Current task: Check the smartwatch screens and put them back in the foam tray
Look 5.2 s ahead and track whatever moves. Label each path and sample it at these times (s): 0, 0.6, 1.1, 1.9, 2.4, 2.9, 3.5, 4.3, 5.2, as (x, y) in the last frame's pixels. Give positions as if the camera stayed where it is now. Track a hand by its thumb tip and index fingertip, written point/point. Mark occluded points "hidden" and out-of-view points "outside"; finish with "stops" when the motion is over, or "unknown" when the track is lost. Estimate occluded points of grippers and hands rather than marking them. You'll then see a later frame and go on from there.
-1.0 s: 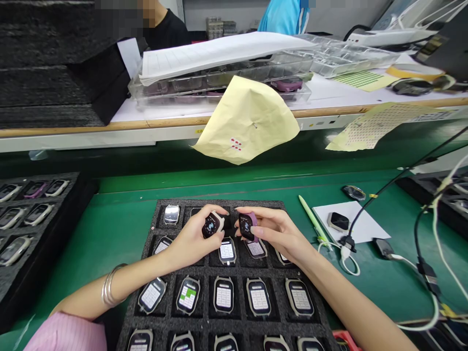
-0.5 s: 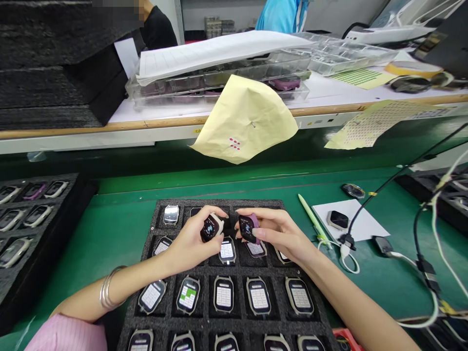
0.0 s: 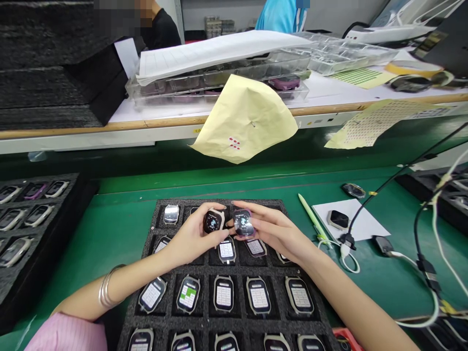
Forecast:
left hand: (227, 231)/(225, 209) (218, 225)/(225, 206) (224, 227)/(224, 207) (220, 229)/(225, 208) (221, 233)/(228, 212) (220, 232)/(228, 212) (219, 231)/(227, 209) (218, 231)/(225, 209) (221, 226)/(225, 210)
right hand: (249, 219)/(234, 201) (249, 217)/(239, 199) (249, 217)/(238, 195) (249, 230)/(239, 211) (248, 232)/(239, 212) (248, 232)/(241, 212) (250, 229)/(241, 209) (254, 230)/(244, 210) (249, 219)/(240, 200)

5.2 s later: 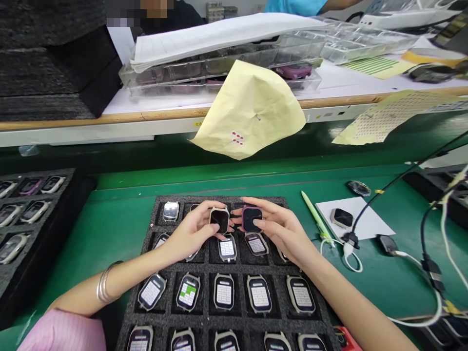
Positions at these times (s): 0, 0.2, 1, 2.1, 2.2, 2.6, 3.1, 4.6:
silver smartwatch: (219, 220) (220, 221) (213, 226) (214, 229) (214, 228) (213, 230) (214, 224) (218, 221)
purple smartwatch: (252, 219) (252, 220) (248, 228) (249, 229) (250, 228) (250, 227) (251, 223) (255, 219)
left hand: (222, 225)/(227, 208) (224, 226)/(227, 209) (223, 234)/(228, 212) (221, 237)/(230, 218) (222, 237)/(230, 216) (222, 237)/(230, 218) (222, 233)/(229, 213) (220, 227)/(228, 207)
right hand: (252, 218)/(243, 198) (252, 219)/(244, 197) (252, 233)/(241, 210) (253, 235)/(243, 214) (253, 234)/(243, 214) (252, 232)/(243, 212) (252, 229)/(243, 209) (257, 218)/(245, 195)

